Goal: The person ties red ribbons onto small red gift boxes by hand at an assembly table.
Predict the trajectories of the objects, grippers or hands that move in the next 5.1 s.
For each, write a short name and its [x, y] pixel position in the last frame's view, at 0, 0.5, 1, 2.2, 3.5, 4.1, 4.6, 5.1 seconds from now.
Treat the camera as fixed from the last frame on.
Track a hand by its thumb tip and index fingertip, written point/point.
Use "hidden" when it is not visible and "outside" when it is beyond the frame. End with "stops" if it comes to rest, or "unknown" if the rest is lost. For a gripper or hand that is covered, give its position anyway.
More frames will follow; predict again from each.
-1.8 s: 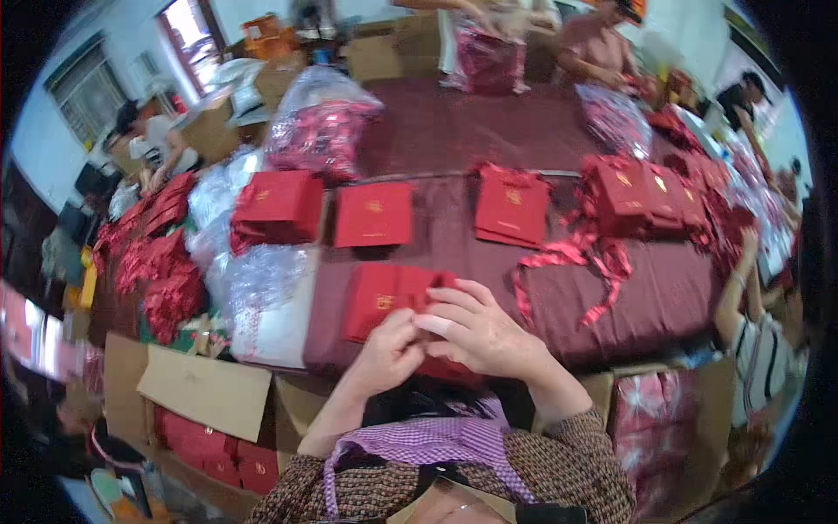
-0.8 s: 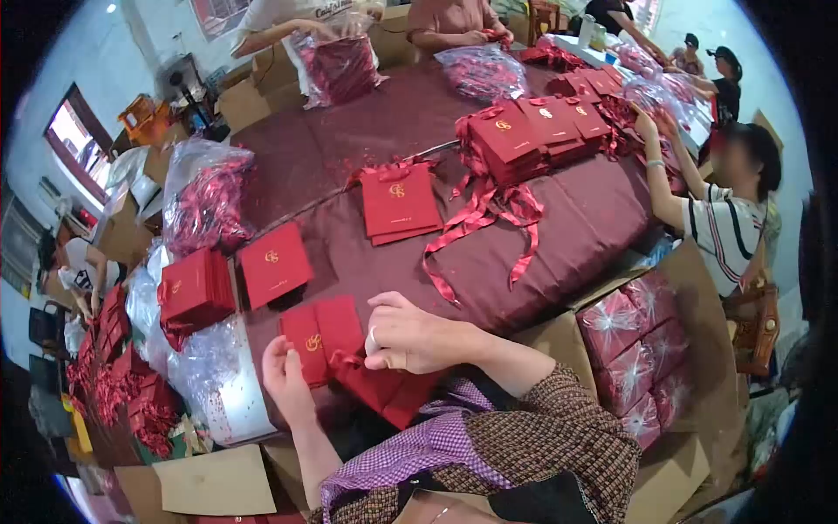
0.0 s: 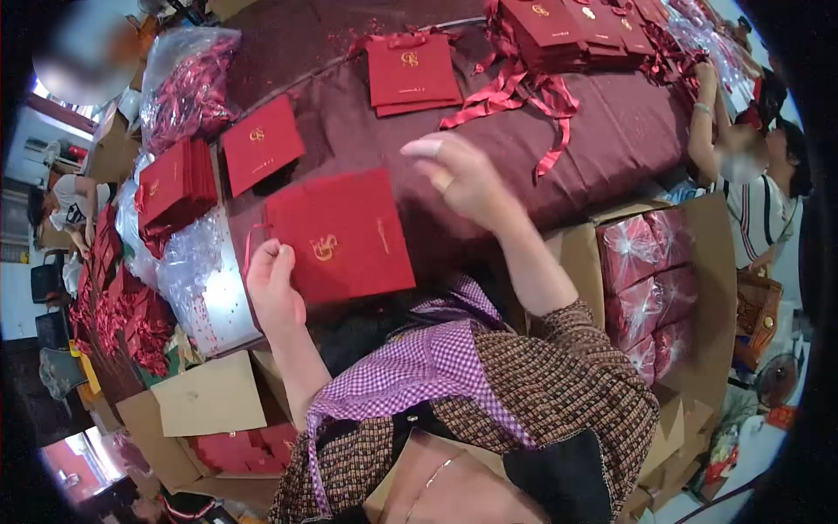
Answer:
red satin ribbon: [250, 246] [266, 218] [276, 206] [275, 212] [280, 220] [282, 220] [272, 222] [280, 214]
red satin ribbon: [465, 115] [449, 139] [462, 188] [439, 216] [446, 221] stops
left hand: [284, 250]/[278, 237] [301, 238]/[296, 219] [314, 229]/[309, 214] [319, 230]/[312, 213] [327, 236]/[317, 218] [328, 237]/[318, 219] [316, 235]/[310, 214] [324, 239]/[314, 209]
right hand: [420, 169]/[410, 153] [472, 194]/[468, 184] [366, 205]/[371, 195] [338, 210]/[341, 202] [340, 220]/[344, 216] [340, 226]/[342, 220] [347, 213]/[349, 204] [339, 217]/[342, 210]

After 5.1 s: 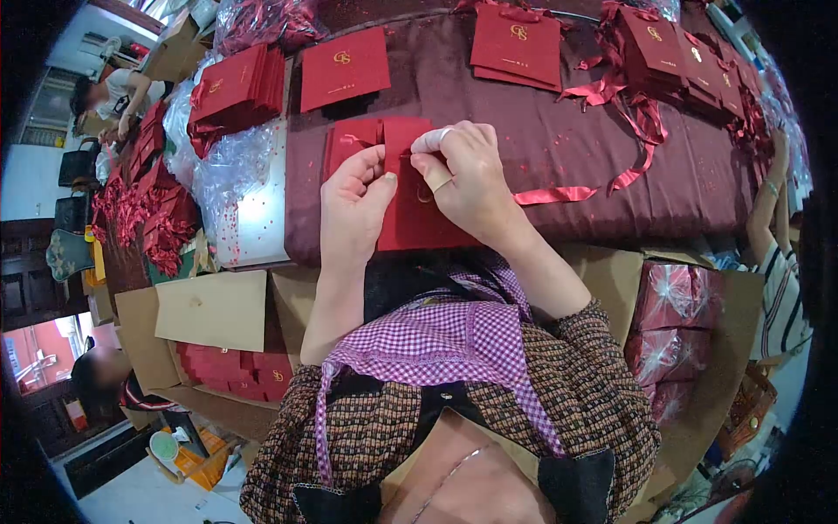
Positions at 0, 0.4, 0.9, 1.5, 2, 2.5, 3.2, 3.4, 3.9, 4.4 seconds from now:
red paper gift bag: [419, 190] [416, 193] [441, 190] [442, 199] [430, 204] [449, 219] [445, 215] [443, 213] [447, 202] [454, 151]
red satin ribbon: [354, 139] [358, 142] [374, 134] [386, 138] [385, 139] hidden hidden hidden hidden hidden
red satin ribbon: [540, 196] [535, 192] [560, 192] [560, 196] [561, 196] [570, 198] [567, 194] [584, 192] [426, 163] [461, 130]
left hand: [394, 178]/[392, 145] [399, 167]/[399, 152] [412, 162]/[412, 143] [416, 163]/[418, 148] [419, 171]/[421, 156] [430, 166]/[434, 153] [408, 171]/[412, 165] [415, 175]/[417, 171] [318, 143]/[324, 137] [323, 184]/[320, 169]
right hand: [418, 160]/[425, 153] [418, 160]/[421, 155] [444, 142]/[445, 135] [451, 156]/[456, 150] [445, 163]/[448, 158] [449, 163]/[454, 157] [437, 194]/[436, 173] [447, 185]/[436, 150] [471, 160]/[472, 152] [652, 449]/[615, 432]

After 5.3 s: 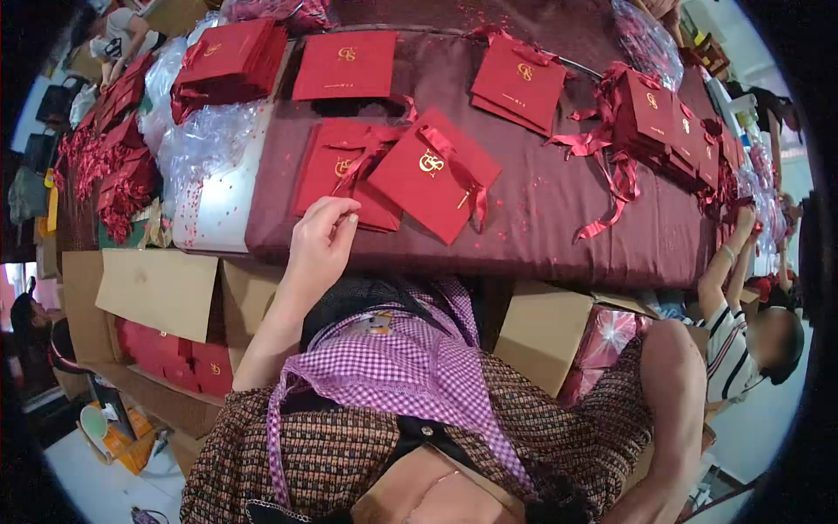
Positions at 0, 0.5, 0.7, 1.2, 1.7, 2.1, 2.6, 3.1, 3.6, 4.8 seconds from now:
red paper gift bag: [436, 174] [436, 174] [436, 174] [436, 174] [436, 174] [446, 178] [448, 181] [449, 188] [449, 188] [443, 188]
red satin ribbon: [445, 151] [445, 151] [445, 151] [445, 151] [445, 151] [463, 168] [456, 164] [445, 159] stops
left hand: [353, 216]/[354, 205] [372, 222]/[377, 210] [402, 212]/[409, 199] [403, 185]/[407, 172] [381, 165]/[379, 154] [406, 172]/[396, 152] [405, 167]/[399, 160] [407, 190]/[415, 171] [408, 191]/[415, 174] [405, 205]/[412, 182]
right hand: outside outside outside outside/[642, 520] [597, 500]/[567, 516] [501, 237]/[489, 218] [480, 254]/[484, 238] [435, 214]/[442, 205] [430, 203]/[437, 196] [429, 207]/[437, 207]

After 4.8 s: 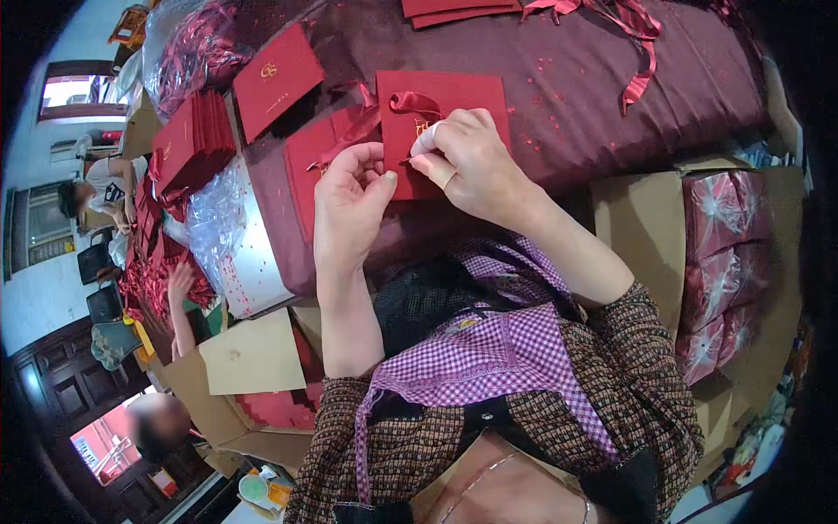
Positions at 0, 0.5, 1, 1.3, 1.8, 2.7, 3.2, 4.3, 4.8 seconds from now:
red paper gift bag: [435, 131] [429, 123] [433, 119] [436, 121] [435, 124] [446, 123] [476, 199] [484, 205] [504, 213]
red satin ribbon: hidden hidden hidden hidden hidden hidden hidden [428, 140] [393, 119]
red satin ribbon: [414, 103] [411, 97] [412, 100] [412, 103] [413, 104] [419, 105] [395, 122] [478, 170] [441, 141]
left hand: [394, 176]/[388, 147] [400, 170]/[390, 148] [397, 163]/[388, 144] [399, 167]/[391, 147] [402, 164]/[392, 141] [410, 174]/[410, 155] [435, 203]/[438, 192] [433, 183]/[442, 193] [456, 183]/[460, 180]
right hand: [419, 162]/[429, 157] [414, 160]/[428, 154] [430, 157]/[440, 152] [431, 157]/[440, 155] [431, 162]/[439, 156] [441, 164]/[452, 161] [461, 184]/[438, 161] [471, 123]/[478, 118] [432, 154]/[457, 135]

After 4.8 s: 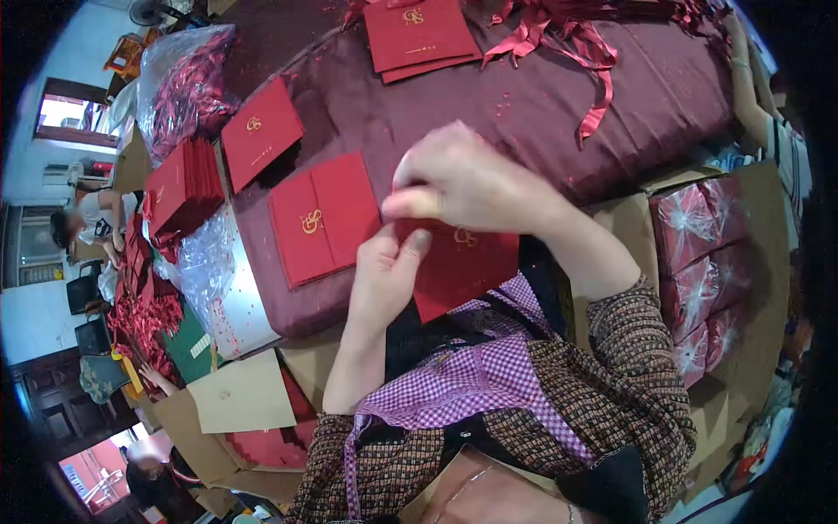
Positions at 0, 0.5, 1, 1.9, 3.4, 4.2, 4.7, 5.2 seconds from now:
red paper gift bag: [461, 255] [385, 226] outside [411, 33] stops
red paper gift bag: [325, 217] [325, 217] [325, 217] [325, 217] [348, 222] [363, 226] [360, 230] [365, 239]
red satin ribbon: [361, 177] [332, 160] hidden hidden hidden hidden hidden hidden
red satin ribbon: [403, 194] [367, 170] outside outside hidden hidden hidden hidden
red satin ribbon: hidden hidden hidden [516, 130] [447, 118] [451, 127] [433, 155] [432, 155]
left hand: [420, 230]/[425, 227] [323, 206]/[340, 191] [255, 257]/[265, 244] outside [294, 204]/[289, 201] [316, 217]/[304, 200] [325, 218]/[312, 200] [329, 223]/[315, 203]
right hand: [394, 208]/[417, 188] [453, 288]/[390, 238] outside [488, 92]/[474, 83] [400, 212]/[392, 198] [405, 203]/[395, 194] [354, 206]/[349, 198] [348, 205]/[345, 197]

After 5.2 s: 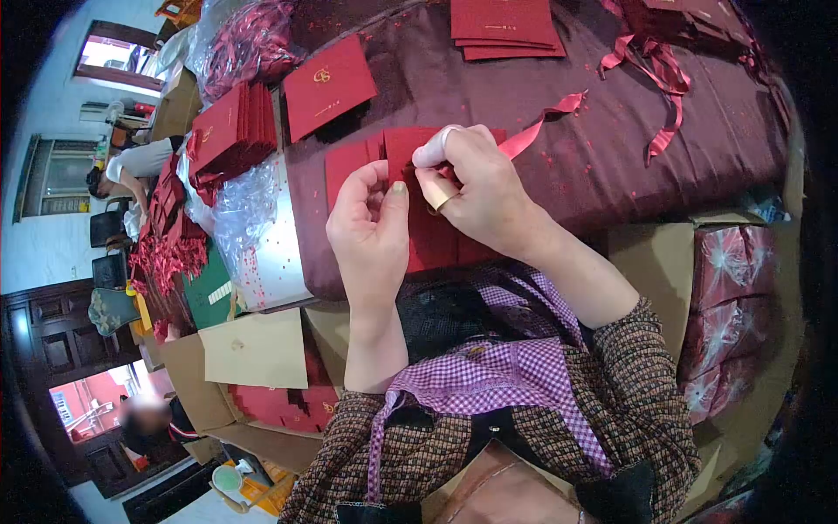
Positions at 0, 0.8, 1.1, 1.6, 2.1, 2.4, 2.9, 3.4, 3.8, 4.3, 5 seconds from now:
red paper gift bag: [437, 210] [460, 202] [465, 208] [468, 218] [479, 213] [473, 200] [452, 179] [452, 156] [458, 157] stops
red satin ribbon: [521, 139] [546, 133] [565, 117] [569, 114] [406, 162] [408, 150] [470, 134] [481, 138] [468, 137] [443, 121] [447, 118]
left hand: [400, 187]/[389, 163] [403, 174]/[405, 158] [403, 175]/[406, 166] [400, 179]/[408, 179] [327, 181]/[322, 168] [419, 197]/[408, 197] [397, 180]/[400, 183] [394, 169]/[398, 169] [415, 193]/[411, 160] [419, 194]/[411, 165] [423, 203]/[417, 167]
right hand: [425, 171]/[426, 162] [440, 167]/[438, 160] [439, 161]/[408, 136] [438, 167]/[429, 166] [460, 146]/[453, 142] [442, 132]/[427, 119] [550, 137]/[553, 128] [575, 178]/[555, 167] [525, 204]/[515, 181] [462, 201]/[459, 190] [452, 189]/[457, 182]

